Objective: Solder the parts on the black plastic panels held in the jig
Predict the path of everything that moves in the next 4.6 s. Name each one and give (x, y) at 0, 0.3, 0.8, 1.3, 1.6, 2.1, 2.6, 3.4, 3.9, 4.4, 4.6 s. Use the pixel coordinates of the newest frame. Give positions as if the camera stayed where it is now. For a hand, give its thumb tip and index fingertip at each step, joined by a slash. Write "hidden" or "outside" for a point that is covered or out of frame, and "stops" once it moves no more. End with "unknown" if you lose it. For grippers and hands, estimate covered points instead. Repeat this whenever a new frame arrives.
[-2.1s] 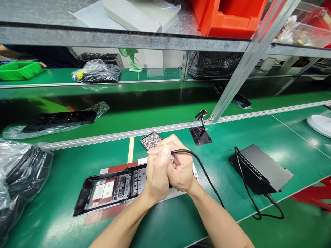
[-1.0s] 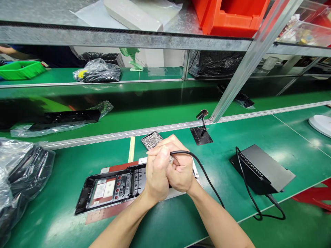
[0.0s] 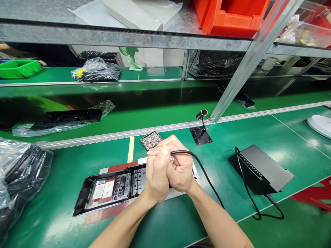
corded soldering iron with yellow handle: (170, 164) (170, 164) (171, 164) (171, 164) (169, 166) (170, 166) (165, 167) (163, 172) stops
left hand: (160, 147)/(170, 159) (163, 148)/(172, 159) (167, 147)/(171, 162) (167, 147)/(174, 163) (166, 149)/(177, 161) (163, 151)/(179, 167) (123, 155)/(135, 166) (137, 167)/(134, 178) (146, 175)/(132, 184) (146, 176)/(133, 181) (147, 177)/(134, 182)
right hand: (155, 162)/(148, 156) (155, 161)/(149, 157) (155, 163)/(149, 154) (155, 162)/(148, 154) (155, 164)/(148, 156) (160, 158)/(148, 151) (165, 158)/(153, 161) (172, 153)/(169, 170) stops

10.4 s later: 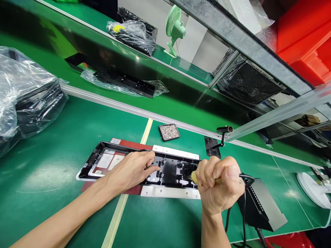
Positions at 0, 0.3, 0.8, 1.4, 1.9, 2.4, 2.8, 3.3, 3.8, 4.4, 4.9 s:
corded soldering iron with yellow handle: (206, 178) (207, 178) (207, 179) (207, 178) (215, 180) (212, 167) (209, 162) (208, 160) (211, 158) (212, 158) (208, 155)
left hand: (157, 166)/(146, 166) (157, 166)/(145, 166) (157, 167)/(145, 167) (157, 166)/(146, 166) (157, 166)/(145, 166) (157, 167)/(145, 167) (157, 167)/(146, 167) (157, 167)/(145, 167) (157, 167)/(142, 166) (175, 148)/(159, 156) (209, 128)/(201, 147)
right hand: (227, 161)/(218, 182) (227, 161)/(217, 181) (228, 161)/(217, 182) (226, 162)/(217, 180) (242, 167)/(232, 182) (235, 149)/(224, 165) (230, 145)/(219, 161) (227, 140)/(216, 156) (221, 138)/(212, 155) (218, 139)/(209, 154) (216, 138)/(202, 148)

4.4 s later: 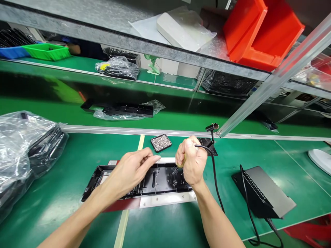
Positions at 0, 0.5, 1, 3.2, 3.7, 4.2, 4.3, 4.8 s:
left hand: (158, 156)/(146, 167) (177, 133)/(180, 149) (196, 135)/(192, 145) unknown
right hand: (186, 140)/(184, 154) (183, 140)/(177, 151) (186, 141)/(177, 132) unknown

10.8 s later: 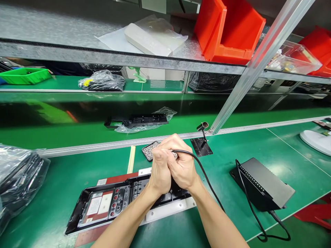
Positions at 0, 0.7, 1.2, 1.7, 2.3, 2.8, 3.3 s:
left hand: (157, 151)/(184, 157) (162, 147)/(180, 155) (164, 145)/(178, 155) (166, 144)/(179, 154) (166, 145)/(178, 152) (167, 144)/(179, 154) (168, 146)/(182, 154)

